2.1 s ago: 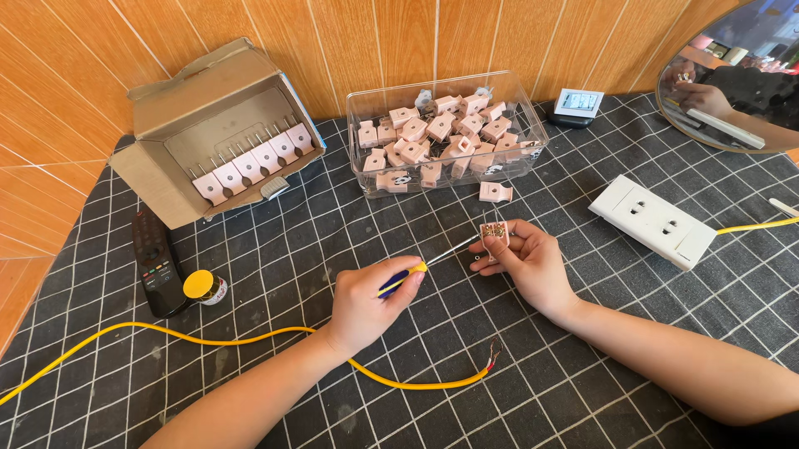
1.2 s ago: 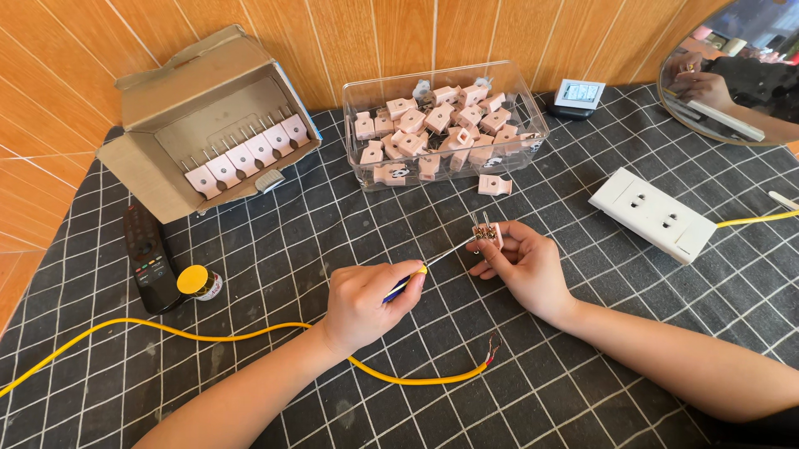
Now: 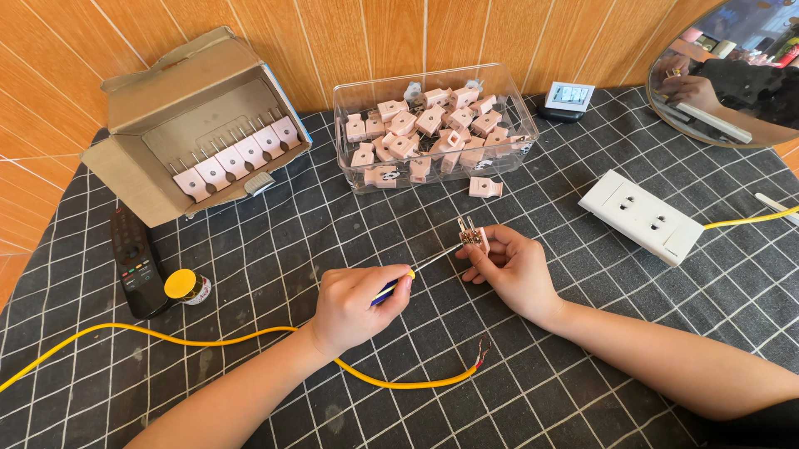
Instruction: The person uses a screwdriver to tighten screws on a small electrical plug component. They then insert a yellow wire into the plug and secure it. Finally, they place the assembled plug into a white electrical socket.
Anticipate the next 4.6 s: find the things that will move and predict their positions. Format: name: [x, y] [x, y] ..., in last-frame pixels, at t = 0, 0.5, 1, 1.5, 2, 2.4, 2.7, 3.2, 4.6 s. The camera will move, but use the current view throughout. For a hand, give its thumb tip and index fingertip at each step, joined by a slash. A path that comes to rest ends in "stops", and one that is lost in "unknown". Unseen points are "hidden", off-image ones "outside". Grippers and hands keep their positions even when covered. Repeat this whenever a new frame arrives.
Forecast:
yellow and blue screwdriver: [413, 271] [418, 262] [416, 263] [419, 269] [421, 270] [423, 267] [418, 268] [397, 245] [390, 251]
pink plug body with prongs: [473, 239] [478, 236] [476, 237] [478, 238] [478, 238] [477, 238] [479, 236] [508, 193] [469, 263]
pink plug cover: [486, 187] [486, 187] [486, 187] [486, 187] [486, 187] [486, 187] [486, 187] [486, 187] [433, 283]
left hand: [403, 272]/[408, 274] [403, 271]/[418, 268] [405, 272]/[417, 263] [416, 285]/[420, 262] [419, 284]/[438, 279] [416, 282]/[434, 280] [407, 281]/[423, 275] [388, 254]/[395, 252] [420, 293]/[435, 272]
right hand: [466, 249]/[463, 242] [469, 245]/[468, 238] [469, 247]/[468, 239] [469, 247]/[466, 241] [469, 247]/[466, 239] [469, 247]/[466, 240] [471, 245]/[467, 239] [504, 188]/[489, 188] [472, 259]/[445, 264]

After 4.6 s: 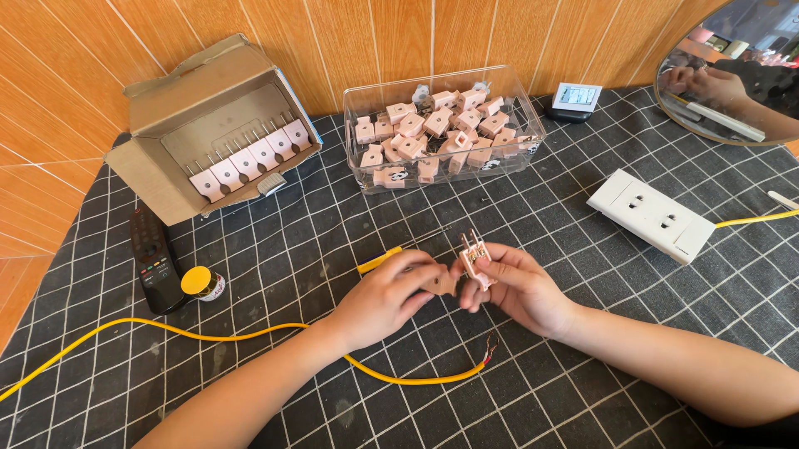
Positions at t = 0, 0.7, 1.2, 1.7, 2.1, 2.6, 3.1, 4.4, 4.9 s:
pink plug body with prongs: [476, 262] [470, 260] [467, 261] [464, 263] [453, 284] [458, 282] [510, 186] [485, 240] [467, 257]
pink plug cover: [441, 283] [435, 285] [431, 293] [433, 270] [443, 286] [450, 283] [508, 184] [485, 240] [466, 258]
left hand: [428, 292]/[442, 271] [447, 326]/[450, 292] [437, 308]/[449, 274] [438, 295]/[438, 262] [446, 305]/[447, 284] [450, 312]/[457, 290] [440, 306]/[453, 271] [424, 287]/[436, 272] [425, 289]/[429, 284]
right hand: [479, 258]/[452, 263] [467, 255]/[454, 261] [482, 241]/[454, 259] [481, 247]/[452, 260] [464, 269]/[436, 275] [449, 308]/[436, 275] [505, 200]/[506, 188] [482, 234]/[463, 226] [458, 265]/[452, 253]

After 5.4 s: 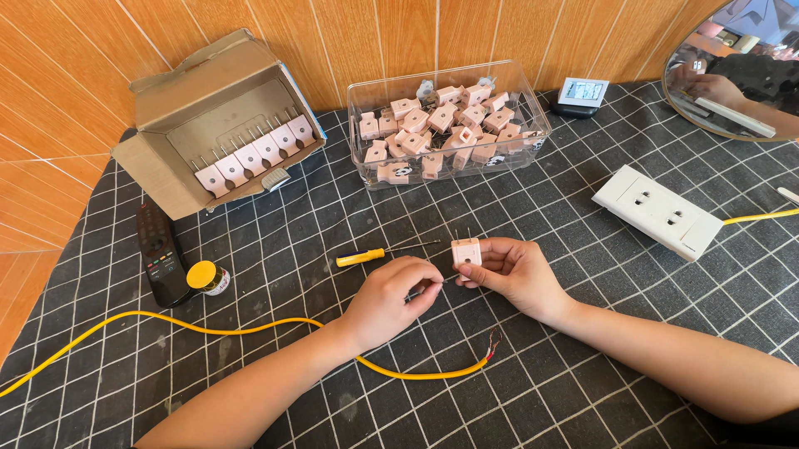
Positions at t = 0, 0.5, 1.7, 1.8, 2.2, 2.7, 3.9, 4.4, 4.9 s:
yellow and blue screwdriver: [383, 252] [383, 252] [383, 252] [383, 252] [383, 252] [383, 252] [383, 252] [384, 247] [420, 247]
pink plug body with prongs: [467, 256] [451, 271] [443, 277] [442, 275] [438, 274] [431, 266] [442, 273] [483, 217] [483, 215]
pink plug cover: [466, 258] [449, 275] [440, 281] [440, 278] [434, 277] [428, 268] [440, 276] [483, 217] [483, 217]
left hand: [434, 284]/[440, 281] [438, 280]/[443, 280] [446, 291]/[431, 232] [444, 288]/[429, 231] [440, 281]/[429, 230] [430, 270]/[421, 226] [445, 282]/[437, 256] [364, 265]/[378, 245] [414, 263]/[415, 247]
right hand: [458, 271]/[454, 256] [454, 293]/[444, 268] [449, 303]/[436, 274] [449, 303]/[437, 271] [450, 298]/[444, 258] [479, 276]/[471, 271] [448, 298]/[441, 275] [484, 225]/[479, 216] [482, 229]/[479, 215]

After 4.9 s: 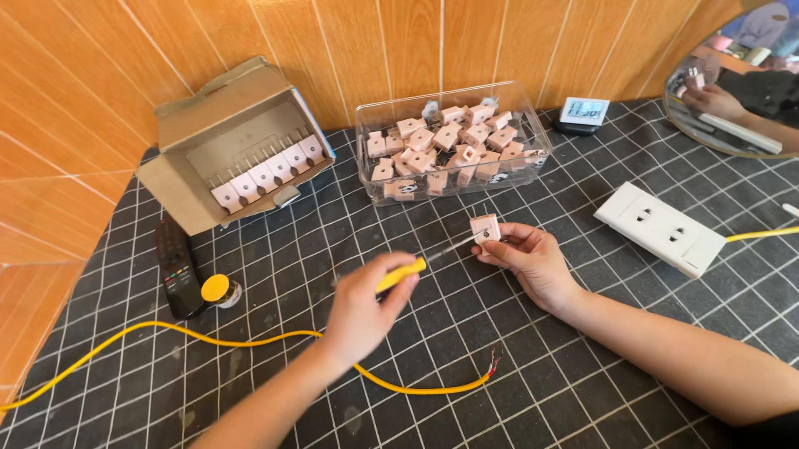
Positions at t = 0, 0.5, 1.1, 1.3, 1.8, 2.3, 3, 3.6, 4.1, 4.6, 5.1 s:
pink plug cover: [486, 233] [480, 241] [478, 244] [477, 244] [476, 244] [473, 245] [478, 237] stops
left hand: [417, 278]/[418, 263] [418, 289]/[419, 278] [417, 289]/[429, 282] [420, 285]/[428, 278] [418, 278]/[424, 263] [414, 279]/[420, 258] [421, 279]/[434, 268] [415, 276]/[420, 253] [416, 273]/[429, 265] [406, 264]/[409, 241] [409, 258]/[419, 254]
right hand: [485, 245]/[482, 231] [477, 255]/[478, 240] [476, 257]/[484, 242] [475, 257]/[482, 242] [474, 258]/[482, 242] [472, 258]/[479, 244] [475, 250]/[483, 237] stops

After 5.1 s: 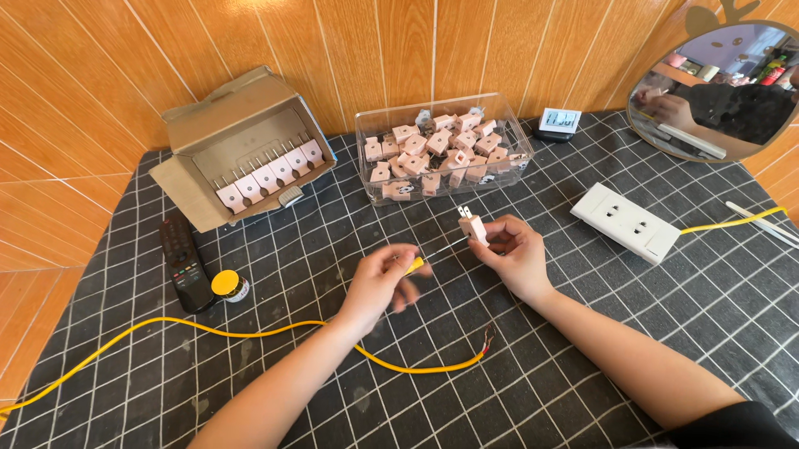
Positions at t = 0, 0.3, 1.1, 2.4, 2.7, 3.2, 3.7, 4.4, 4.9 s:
yellow and blue screwdriver: [421, 262] [422, 263] [423, 262] [423, 269] [415, 274] [416, 280] [418, 287] stops
pink plug body with prongs: [473, 229] [471, 230] [468, 231] [470, 237] [472, 235] [450, 277] [294, 154] [296, 124] [296, 118]
pink plug cover: [471, 232] [469, 232] [466, 234] [467, 240] [469, 238] [451, 279] [294, 154] [296, 124] [296, 118]
left hand: [410, 252]/[417, 250] [420, 272]/[427, 258] [409, 270]/[426, 261] [422, 277]/[425, 266] [413, 280]/[411, 269] [451, 289]/[450, 264] [300, 160]/[284, 159] [301, 116]/[295, 106] [310, 137]/[299, 115]
right hand: [469, 243]/[480, 230] [466, 243]/[475, 230] [463, 247]/[472, 236] [460, 251]/[475, 242] [465, 246]/[477, 237] [451, 287]/[452, 269] [457, 272]/[455, 267] [454, 274]/[453, 273] [453, 275]/[450, 274]

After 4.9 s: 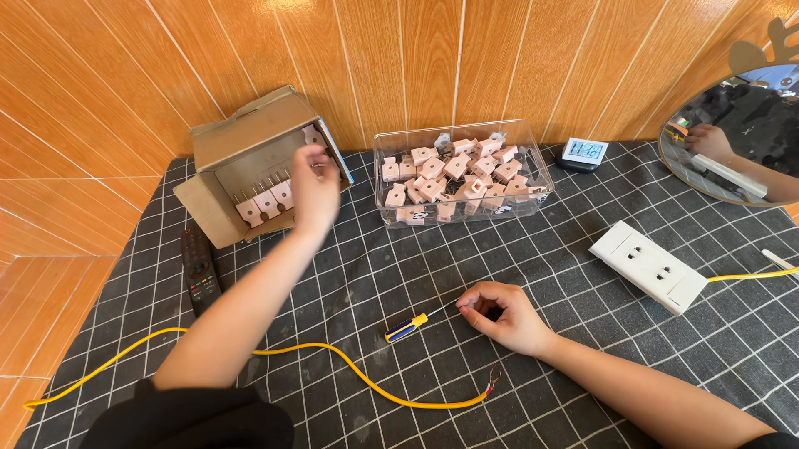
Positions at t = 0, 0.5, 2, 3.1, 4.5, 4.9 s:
yellow and blue screwdriver: [426, 318] [426, 318] [411, 299] [457, 294] [449, 291] [450, 290]
pink two-prong plug: [395, 196] [398, 195] [501, 281] [517, 282] [508, 279] [508, 276]
left hand: [328, 160]/[318, 139] [412, 194]/[416, 195] [408, 272]/[417, 271] [438, 302]/[457, 283] [437, 299]/[447, 291] [439, 297]/[449, 285]
right hand: [462, 309]/[459, 307] [460, 310]/[459, 306] [515, 278]/[487, 263] [516, 273]/[493, 263] [513, 284]/[497, 258] [516, 279]/[498, 255]

